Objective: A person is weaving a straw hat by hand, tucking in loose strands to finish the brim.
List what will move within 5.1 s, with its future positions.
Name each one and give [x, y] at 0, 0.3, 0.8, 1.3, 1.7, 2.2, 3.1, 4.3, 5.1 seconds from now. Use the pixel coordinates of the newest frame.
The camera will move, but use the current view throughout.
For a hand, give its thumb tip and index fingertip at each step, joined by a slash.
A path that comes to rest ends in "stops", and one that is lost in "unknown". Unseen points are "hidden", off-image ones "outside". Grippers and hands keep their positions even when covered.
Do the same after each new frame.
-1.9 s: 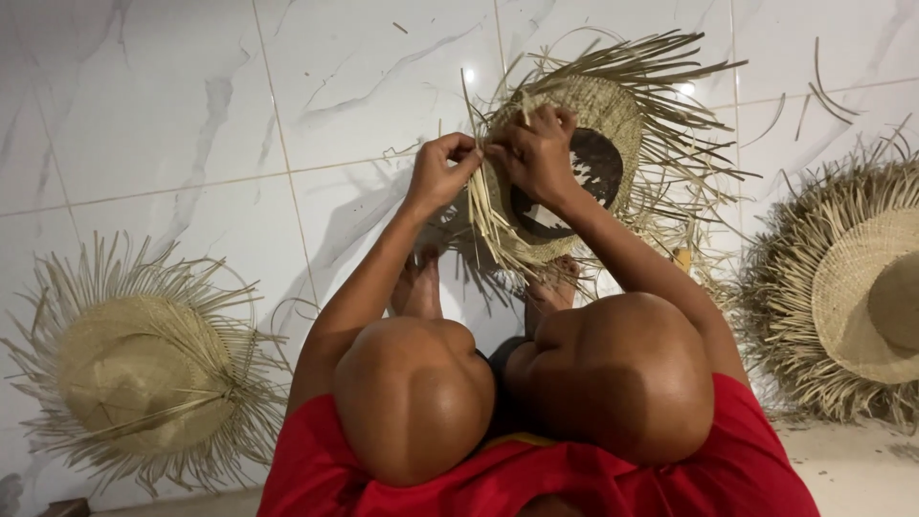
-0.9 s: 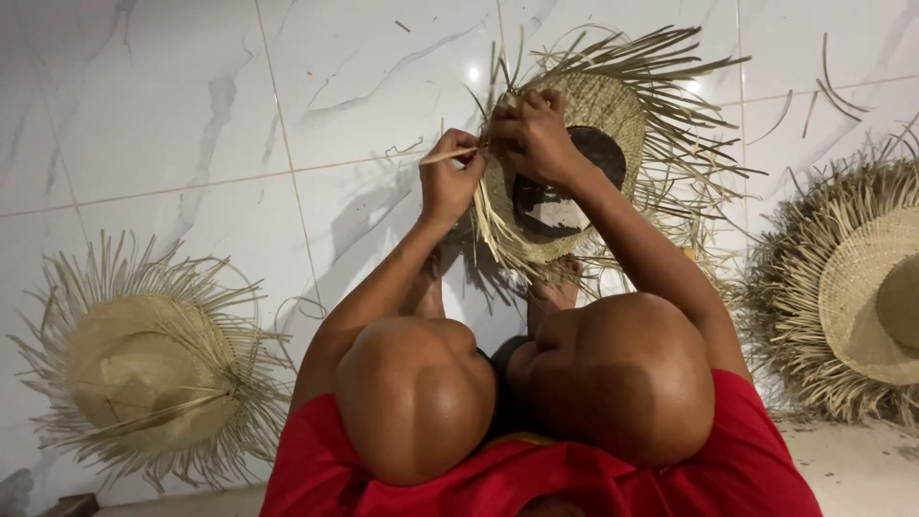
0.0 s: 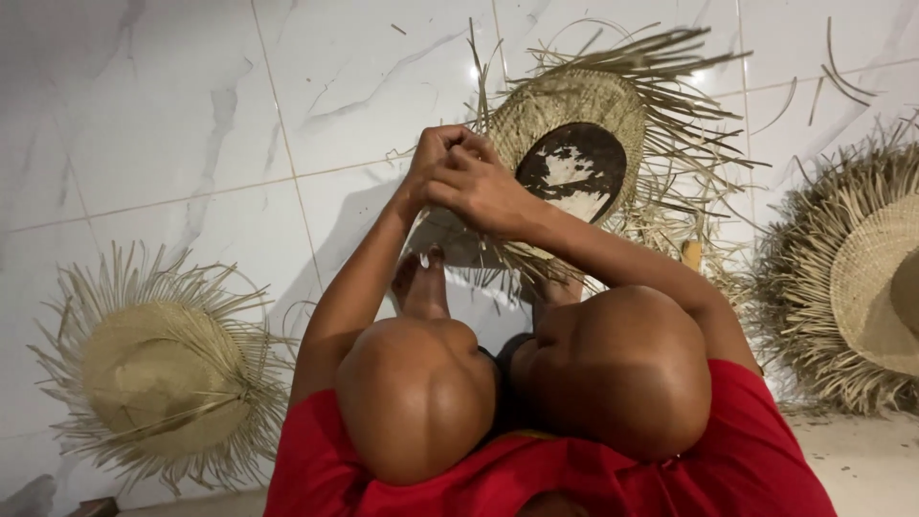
left hand: [484, 156]/[482, 152] [488, 151]/[482, 151] [456, 156]/[458, 151] [469, 155]/[469, 154] [465, 156]/[457, 149] [471, 151]/[466, 149] [469, 154]/[473, 146] [473, 152]/[477, 145] [473, 165]/[471, 164]
right hand: [423, 194]/[434, 195] [454, 166]/[464, 177] [427, 182]/[421, 184] [475, 150]/[487, 142] [473, 147]/[483, 144] [478, 141]/[487, 140] [474, 139]/[484, 140] [471, 140]/[489, 141] [486, 164]/[481, 153]

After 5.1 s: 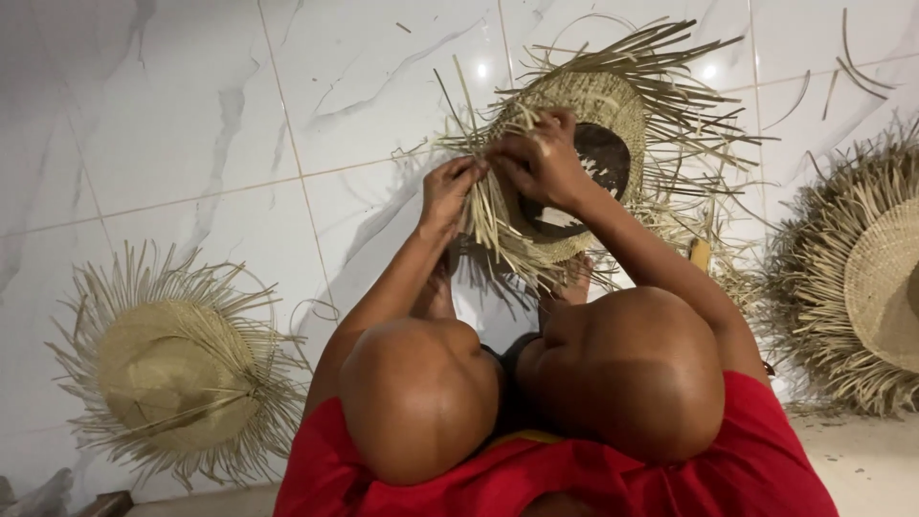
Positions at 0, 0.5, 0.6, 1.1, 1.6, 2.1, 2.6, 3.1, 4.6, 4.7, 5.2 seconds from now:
right hand: [493, 163]/[487, 152] [492, 159]/[490, 154] [495, 161]/[496, 157] [467, 196]/[460, 191] [477, 156]/[482, 144] [484, 150]/[488, 148] [478, 135]/[488, 132] [484, 152]/[480, 143] [437, 174]/[443, 182] [431, 174]/[436, 185] [476, 147]/[490, 140]

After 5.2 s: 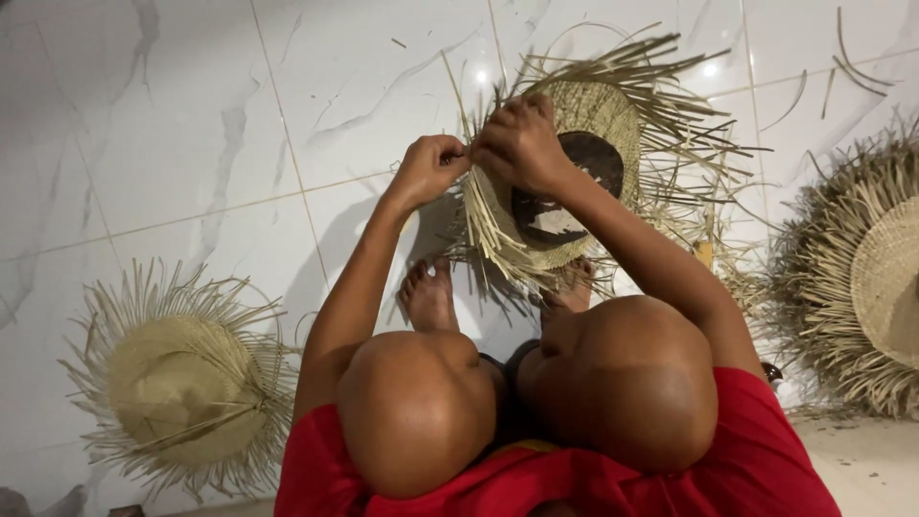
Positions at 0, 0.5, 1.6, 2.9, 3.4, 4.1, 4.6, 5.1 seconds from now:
right hand: [470, 155]/[484, 148] [471, 153]/[485, 148] [483, 166]/[494, 163] [440, 218]/[444, 215] [489, 171]/[486, 159] [468, 159]/[488, 155] [474, 147]/[473, 144] [467, 156]/[484, 158]

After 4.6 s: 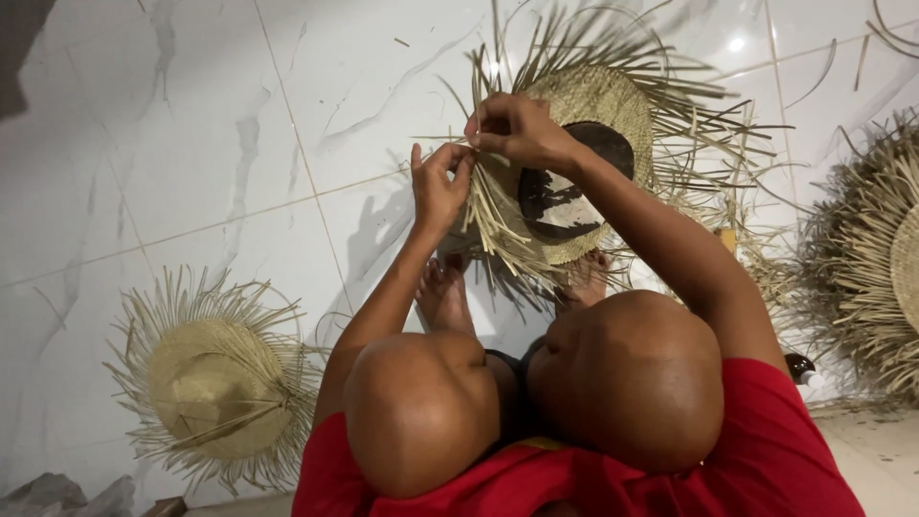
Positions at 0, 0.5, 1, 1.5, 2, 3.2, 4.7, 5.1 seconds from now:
right hand: [477, 145]/[476, 141] [469, 154]/[487, 155] [475, 146]/[479, 140] [475, 150]/[478, 140] [474, 146]/[474, 137] [474, 161]/[476, 144] [494, 137]/[496, 139] [490, 174]/[492, 172]

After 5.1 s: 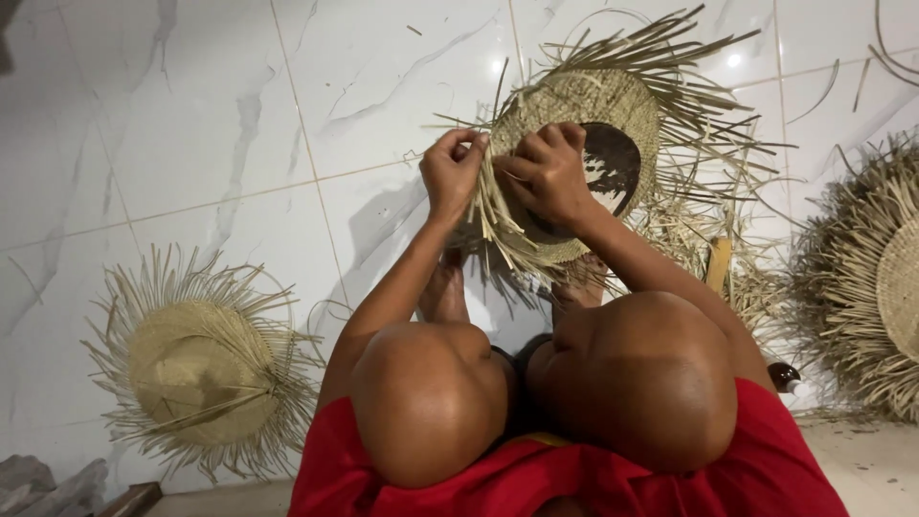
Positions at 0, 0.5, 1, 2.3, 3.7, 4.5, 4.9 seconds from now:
unfinished straw hat on a dark round mold: [574, 168] [574, 175] [575, 164] [590, 181] [603, 172] [592, 175] [610, 168]
left hand: [488, 138]/[482, 138] [494, 143]/[497, 142] [502, 129]/[500, 129] [477, 197]/[547, 211] [472, 147]/[453, 146] [521, 170]/[554, 171] [539, 174]/[549, 171]
right hand: [498, 169]/[500, 167] [496, 139]/[498, 126] [511, 184]/[511, 172] [620, 218]/[676, 171] [600, 218]/[606, 177] [642, 103]/[639, 73] [538, 220]/[523, 197]

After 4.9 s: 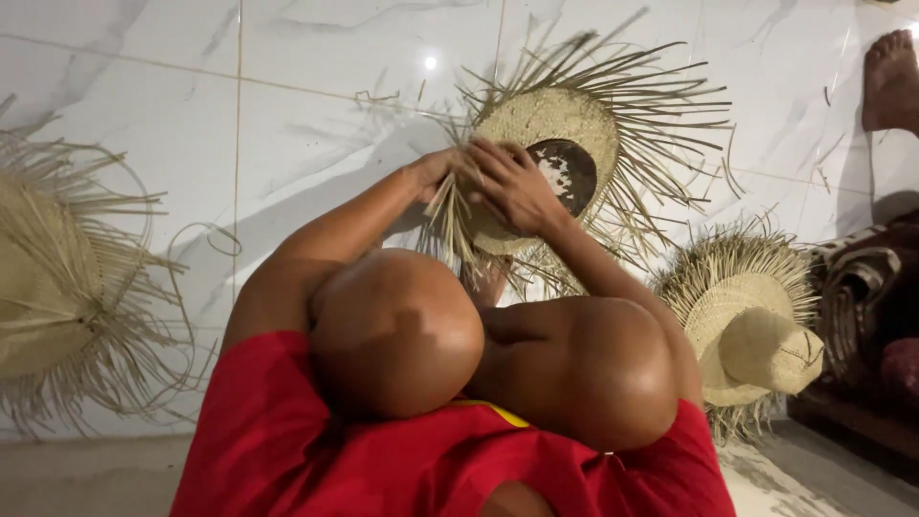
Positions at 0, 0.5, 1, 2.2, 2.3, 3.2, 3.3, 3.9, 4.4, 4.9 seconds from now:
left hand: [474, 152]/[475, 156] [425, 131]/[401, 93] [495, 161]/[488, 160] [454, 177]/[453, 173] [454, 175]/[453, 171] [452, 172]/[452, 169] [452, 171]/[452, 169] [459, 164]/[455, 156] [455, 158]/[451, 152] [454, 161]/[453, 160]
right hand: [470, 193]/[462, 165] [617, 128]/[664, 94] [535, 195]/[574, 165] [471, 173]/[478, 170] [472, 176]/[472, 171] [465, 176]/[474, 170] [464, 173]/[471, 167] [462, 171]/[453, 169] [466, 174]/[457, 176] [462, 158]/[453, 155]

